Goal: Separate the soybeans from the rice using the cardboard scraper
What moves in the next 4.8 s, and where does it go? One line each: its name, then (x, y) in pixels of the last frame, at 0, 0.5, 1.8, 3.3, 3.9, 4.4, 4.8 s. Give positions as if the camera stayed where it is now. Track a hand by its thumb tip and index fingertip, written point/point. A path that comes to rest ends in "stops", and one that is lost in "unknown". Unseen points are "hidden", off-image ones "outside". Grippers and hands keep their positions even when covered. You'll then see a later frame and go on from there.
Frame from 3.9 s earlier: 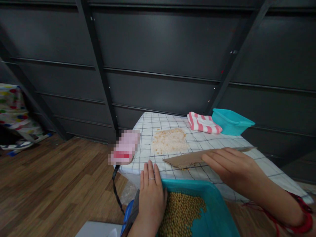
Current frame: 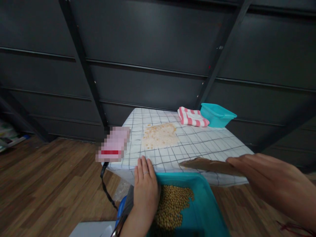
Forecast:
brown cardboard scraper: (230, 168) (222, 149) (190, 119) (187, 120) (188, 122) (196, 127) (185, 130)
left hand: (151, 178)/(148, 160) (151, 178)/(148, 160) (157, 179)/(153, 159) (157, 179)/(154, 159) (158, 180)/(154, 160) (153, 180)/(151, 160) (151, 178)/(148, 160)
right hand: (254, 165)/(231, 168) (248, 148)/(227, 147) (195, 118)/(183, 115) (194, 120)/(183, 121) (200, 120)/(189, 120) (202, 125)/(189, 125) (196, 126)/(185, 127)

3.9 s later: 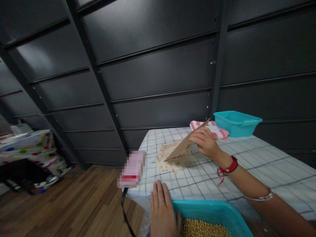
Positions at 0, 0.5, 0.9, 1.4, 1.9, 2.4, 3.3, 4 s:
brown cardboard scraper: (187, 143) (191, 148) (185, 151) (180, 157) (182, 161) (186, 163) (189, 174) (191, 178)
left hand: (170, 208)/(165, 184) (165, 208)/(161, 185) (163, 206)/(158, 185) (160, 207)/(158, 186) stops
right hand: (197, 139)/(187, 142) (196, 146)/(186, 147) (193, 147)/(184, 148) (191, 153)/(179, 155) (194, 158)/(182, 159) (197, 160)/(186, 163) (203, 172)/(187, 176) (204, 180)/(189, 184)

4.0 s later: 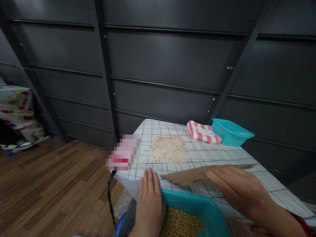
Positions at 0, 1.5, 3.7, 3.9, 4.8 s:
brown cardboard scraper: (204, 174) (218, 178) hidden (227, 181) (216, 176)
right hand: (221, 178)/(201, 179) (235, 184)/(220, 183) unknown

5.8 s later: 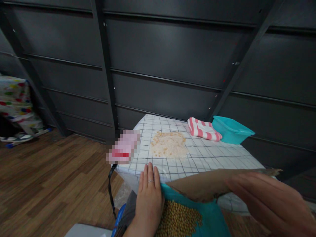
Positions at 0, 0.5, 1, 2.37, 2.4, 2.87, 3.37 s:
brown cardboard scraper: (197, 153) (182, 143) (186, 153) (193, 156) (193, 157) (198, 157) (204, 168)

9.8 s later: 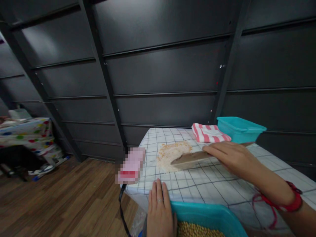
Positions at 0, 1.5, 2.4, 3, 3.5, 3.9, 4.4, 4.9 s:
brown cardboard scraper: (208, 154) hidden (188, 126) (193, 132) (197, 138) (211, 141) (206, 146) (173, 134)

